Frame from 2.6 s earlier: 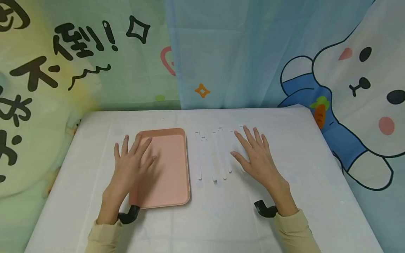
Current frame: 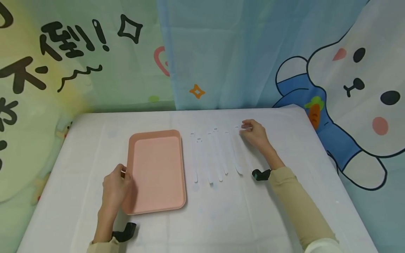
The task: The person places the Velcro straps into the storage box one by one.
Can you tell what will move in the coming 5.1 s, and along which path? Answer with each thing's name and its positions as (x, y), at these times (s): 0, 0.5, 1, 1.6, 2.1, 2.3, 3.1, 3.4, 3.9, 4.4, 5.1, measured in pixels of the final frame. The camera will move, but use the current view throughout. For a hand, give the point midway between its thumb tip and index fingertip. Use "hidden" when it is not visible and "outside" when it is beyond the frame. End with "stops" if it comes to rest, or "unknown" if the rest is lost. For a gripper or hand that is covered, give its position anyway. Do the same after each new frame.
white Velcro strap: (242, 148) (242, 148) (244, 148) (246, 146) (248, 149) (248, 151) (222, 160) (211, 161) (192, 163) (170, 164) (150, 168)
right hand: (249, 126) (245, 128) (247, 126) (255, 123) (258, 121) (258, 121) (234, 127) (221, 127) (202, 128) (182, 131) (161, 136)

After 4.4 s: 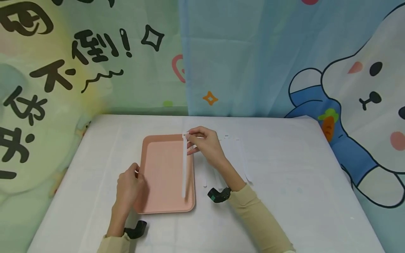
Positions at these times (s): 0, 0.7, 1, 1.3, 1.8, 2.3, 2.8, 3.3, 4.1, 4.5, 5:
white Velcro strap: (185, 164) (164, 168) (157, 170) (155, 170) (147, 170) (144, 174) (145, 177) stops
right hand: (195, 135) (175, 138) (169, 140) (166, 141) (161, 144) (157, 148) (159, 149) (163, 149) (187, 143) (205, 140) (214, 135)

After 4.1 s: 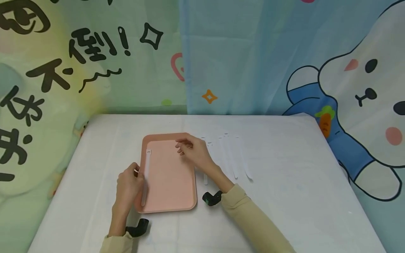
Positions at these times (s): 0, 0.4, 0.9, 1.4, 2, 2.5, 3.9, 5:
white Velcro strap: (205, 172) (205, 172) (205, 172) (205, 172) (200, 161) (200, 163) (191, 162) (183, 157)
right hand: (187, 142) (205, 138) (213, 133) (211, 135) (207, 137) (205, 138) (201, 130) (189, 125)

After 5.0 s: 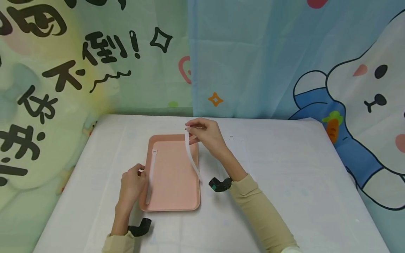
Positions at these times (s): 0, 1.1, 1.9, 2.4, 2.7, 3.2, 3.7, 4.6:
white Velcro strap: (190, 157) (164, 163) (159, 170) stops
right hand: (195, 127) (174, 136) (171, 142) (172, 141) (175, 139) (179, 139) (183, 140) (205, 139)

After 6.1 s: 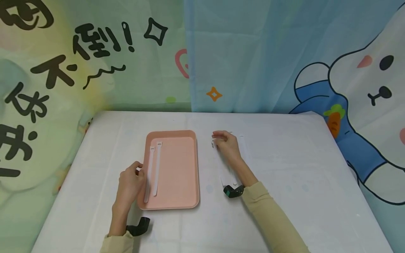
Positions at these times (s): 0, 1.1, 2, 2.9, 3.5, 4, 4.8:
white Velcro strap: (218, 164) (219, 164) (210, 167) (193, 167) (183, 167) (175, 169) (165, 171)
right hand: (222, 137) (220, 138) (217, 134) (206, 135) (195, 135) (185, 137) (174, 142)

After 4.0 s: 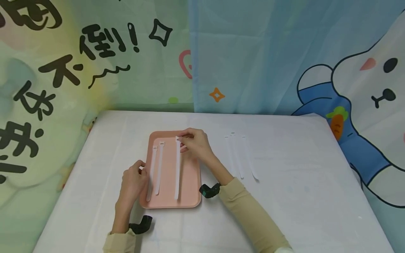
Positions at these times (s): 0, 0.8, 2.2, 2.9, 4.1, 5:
white Velcro strap: (178, 168) (168, 170) stops
right hand: (187, 137) (177, 141) (182, 143) (204, 137) (237, 133) (236, 136)

